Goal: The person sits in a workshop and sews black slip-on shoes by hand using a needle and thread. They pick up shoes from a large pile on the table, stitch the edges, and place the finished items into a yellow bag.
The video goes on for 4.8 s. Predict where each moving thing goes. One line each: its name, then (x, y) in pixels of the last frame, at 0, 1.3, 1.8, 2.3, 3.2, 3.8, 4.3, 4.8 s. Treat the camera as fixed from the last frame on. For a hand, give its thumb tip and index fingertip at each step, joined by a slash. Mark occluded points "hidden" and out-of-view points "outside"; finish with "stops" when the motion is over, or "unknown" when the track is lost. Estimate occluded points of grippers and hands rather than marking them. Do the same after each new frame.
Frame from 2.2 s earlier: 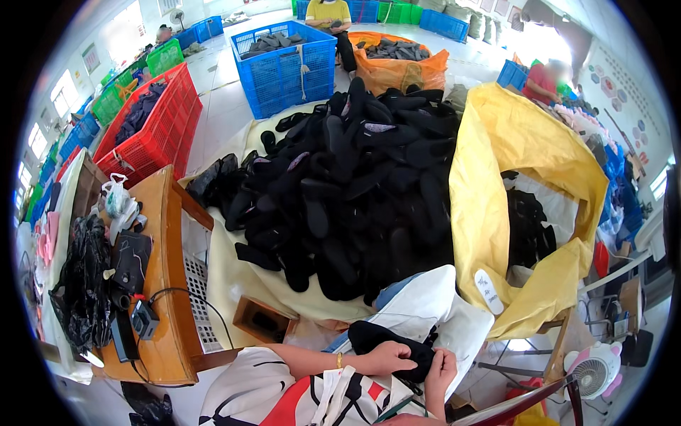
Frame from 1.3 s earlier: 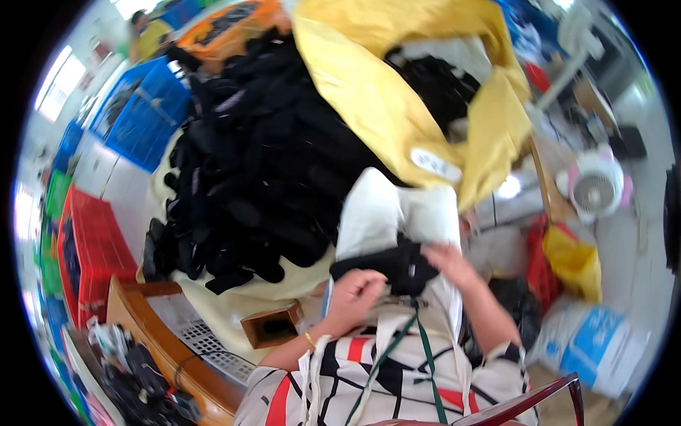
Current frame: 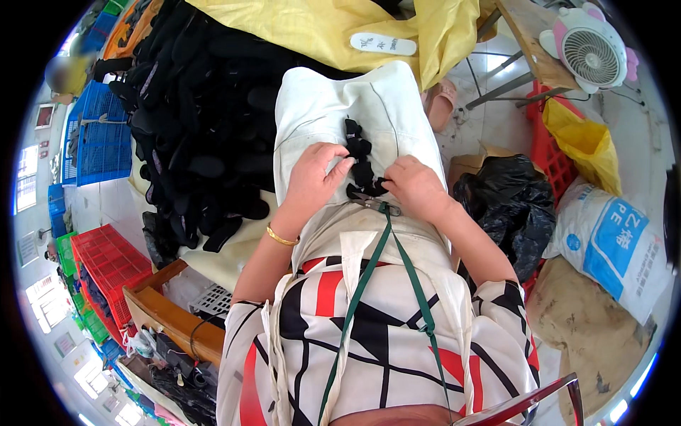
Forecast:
small black bow with silver center: (366, 181) (351, 172) (349, 183) (364, 189) (358, 185) (333, 202) (341, 215) (341, 218)
left hand: (349, 163)/(341, 153) (342, 184)/(339, 171) (348, 192)/(352, 184) (355, 191)/(363, 185) (351, 193)/(355, 183) (330, 210)/(325, 199) (333, 216)/(334, 209) (334, 219)/(334, 213)
right hand: (388, 187)/(392, 181) (373, 168)/(369, 172) (362, 173)/(363, 178) (372, 176)/(374, 185) (382, 172)/(376, 171) (358, 205)/(352, 197) (368, 211)/(357, 206) (369, 212)/(355, 211)

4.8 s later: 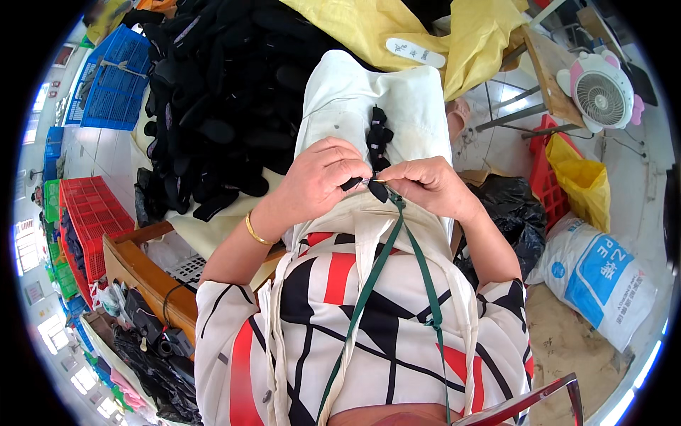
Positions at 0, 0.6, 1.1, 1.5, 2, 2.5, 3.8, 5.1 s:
black slip-on shoe: hidden hidden hidden hidden hidden hidden (274, 127) (332, 152)
small black bow with silver center: (365, 184) (368, 193) (370, 189) (354, 177) (349, 164) (353, 151) (400, 121) hidden
sewing needle with black thread: (378, 180) (377, 188) (384, 173) (380, 163) (374, 152) (370, 143) hidden (404, 153)
left hand: (360, 182)/(366, 172) (365, 192)/(370, 181) (374, 194)/(374, 183) (368, 186)/(363, 173) (351, 159)/(346, 153) (354, 151)/(352, 146) (292, 139)/(274, 136) (340, 147)/(342, 145)
right hand: (393, 183)/(380, 179) (386, 191)/(381, 190) (382, 188)/(377, 163) (368, 182)/(370, 172) (416, 127)/(407, 135) (370, 151)/(372, 145) (413, 122)/(407, 119) (409, 160)/(406, 159)

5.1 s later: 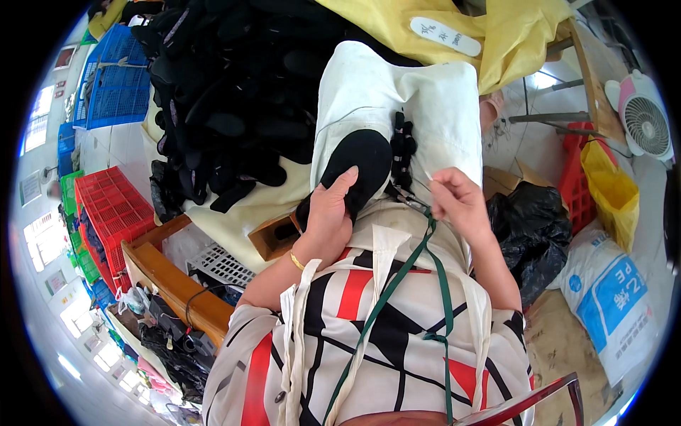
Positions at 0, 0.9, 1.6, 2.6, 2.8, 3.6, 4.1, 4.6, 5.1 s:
black slip-on shoe: (346, 174) (347, 174) (349, 176) (341, 180) (338, 179) (403, 160) stops
small black bow with silver center: hidden hidden hidden hidden hidden (411, 156) (403, 171) (407, 182) (392, 196)
sewing needle with black thread: (429, 177) (372, 176) (373, 177) (355, 166) (371, 168) (457, 174) (453, 179) (490, 182) (504, 174)
left hand: (354, 169)/(358, 161) (358, 173)/(359, 163) (361, 174)/(364, 165) (365, 180)/(372, 170) (378, 186)/(384, 184) (430, 162)/(424, 154) (412, 186)/(407, 173) (414, 191)/(404, 182) (396, 183)/(395, 181)
right hand: (434, 185)/(431, 183) (382, 187)/(379, 183) (380, 183)/(380, 184) (371, 173)/(373, 168) (384, 175)/(384, 167) (467, 162)/(460, 169) (462, 168)/(458, 172) (499, 178)/(494, 181) (503, 182)/(498, 179)

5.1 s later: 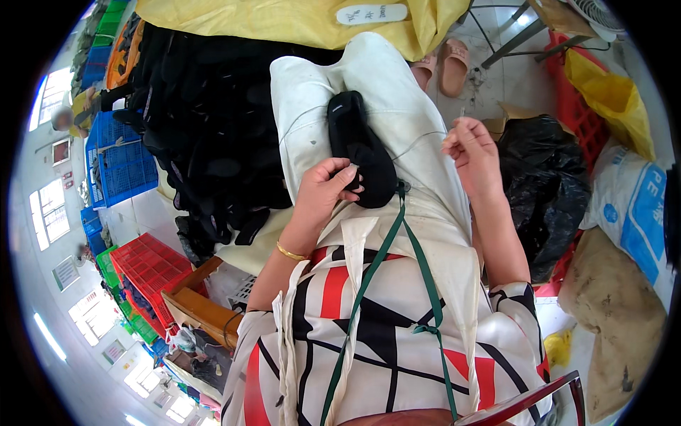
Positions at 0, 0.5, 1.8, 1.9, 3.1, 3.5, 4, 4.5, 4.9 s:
black slip-on shoe: (360, 147) (360, 147) (360, 147) (360, 147) (360, 147) (351, 147) (346, 150) stops
small black bow with silver center: (354, 179) (358, 175) (367, 173) (367, 174) (363, 169) (350, 174) (346, 192) (352, 199) (349, 200)
sewing needle with black thread: (461, 115) (367, 171) (374, 172) (373, 171) (355, 160) (348, 158) (334, 175) (433, 135) (374, 166)
left hand: (351, 166)/(355, 164) (346, 164)/(357, 168) (361, 173)/(362, 172) (361, 173)/(363, 172) (367, 178)/(369, 174) (351, 180)/(352, 177) (351, 191)/(350, 185) (347, 205)/(349, 195) (343, 204)/(344, 194)
right hand: (462, 124)/(456, 123) (379, 179)/(375, 176) (376, 177)/(377, 180) (376, 177)/(376, 180) (361, 164)/(367, 163) (355, 159)/(360, 170) (342, 173)/(347, 169) (442, 132)/(440, 146) (383, 163)/(380, 165)

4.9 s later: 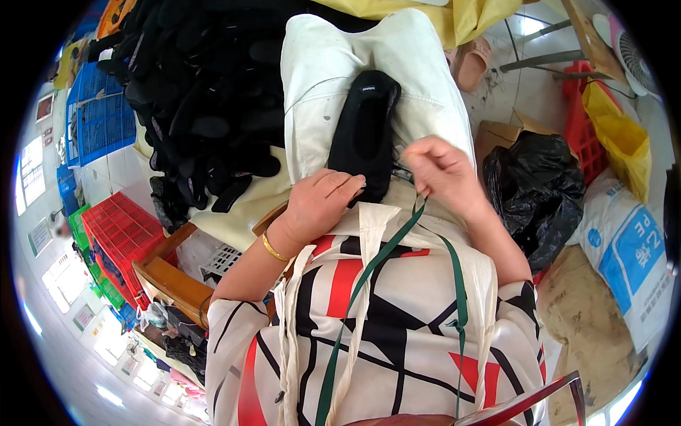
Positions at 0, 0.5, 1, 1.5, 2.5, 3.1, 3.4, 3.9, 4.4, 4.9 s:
sewing needle with black thread: (402, 159) (370, 175) (369, 175) (367, 172) (366, 128) (367, 162) (372, 179) (368, 180) (363, 176) (353, 169)
left hand: (354, 191)/(361, 182) (347, 198)/(360, 185) (348, 195)/(360, 184) (352, 192)/(359, 184) (352, 186)/(355, 177) (355, 184)/(352, 170) (352, 185)/(350, 176) stops
right hand: (413, 158)/(408, 158) (386, 182)/(379, 176) (385, 180)/(377, 174) (373, 173)/(377, 166) (366, 109)/(364, 124) (382, 167)/(378, 164) (385, 186)/(383, 181) (384, 187)/(379, 180) (372, 181)/(375, 176) (367, 168)/(373, 164)

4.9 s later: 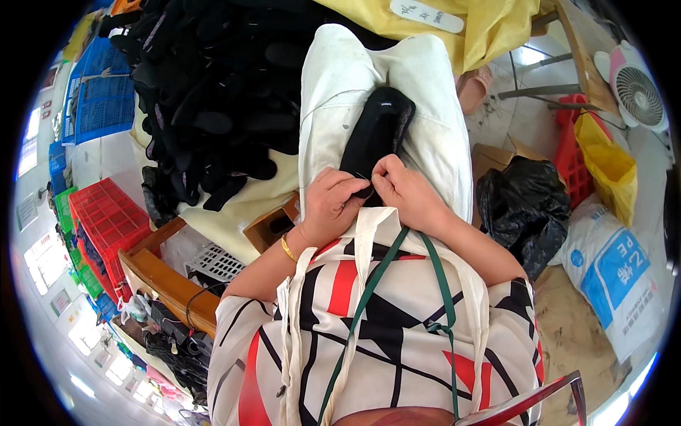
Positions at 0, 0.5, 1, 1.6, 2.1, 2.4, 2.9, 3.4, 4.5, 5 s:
black slip-on shoe: (377, 143) (376, 139) (370, 154) (368, 159) (372, 157) (375, 150) (333, 124) (346, 137) (352, 144) (351, 147)
small black bow with silver center: (367, 193) (371, 195) (375, 187) (372, 189) (369, 186) (371, 186) (310, 139) (329, 103) (330, 111) hidden
sewing needle with black thread: (364, 178) (362, 173) (373, 122) (372, 102) (389, 59) (442, 56) (455, 84) (411, 102) (348, 111) hidden
left hand: (362, 195)/(365, 185) (354, 197)/(370, 189) (363, 195)/(367, 184) (365, 192)/(365, 182) (364, 188)/(364, 180) (356, 191)/(343, 182) (283, 136)/(288, 118) (312, 89)/(289, 105) (323, 95)/(314, 110) (335, 98)/(323, 101)
right hand: (377, 178)/(382, 175) (367, 173)/(371, 172) (383, 120)/(379, 137) (382, 97)/(375, 108) (400, 57)/(386, 64) (448, 65)/(434, 68) (468, 86)/(459, 82) (417, 112)/(422, 104) (372, 96)/(368, 106) (353, 142)/(350, 144)

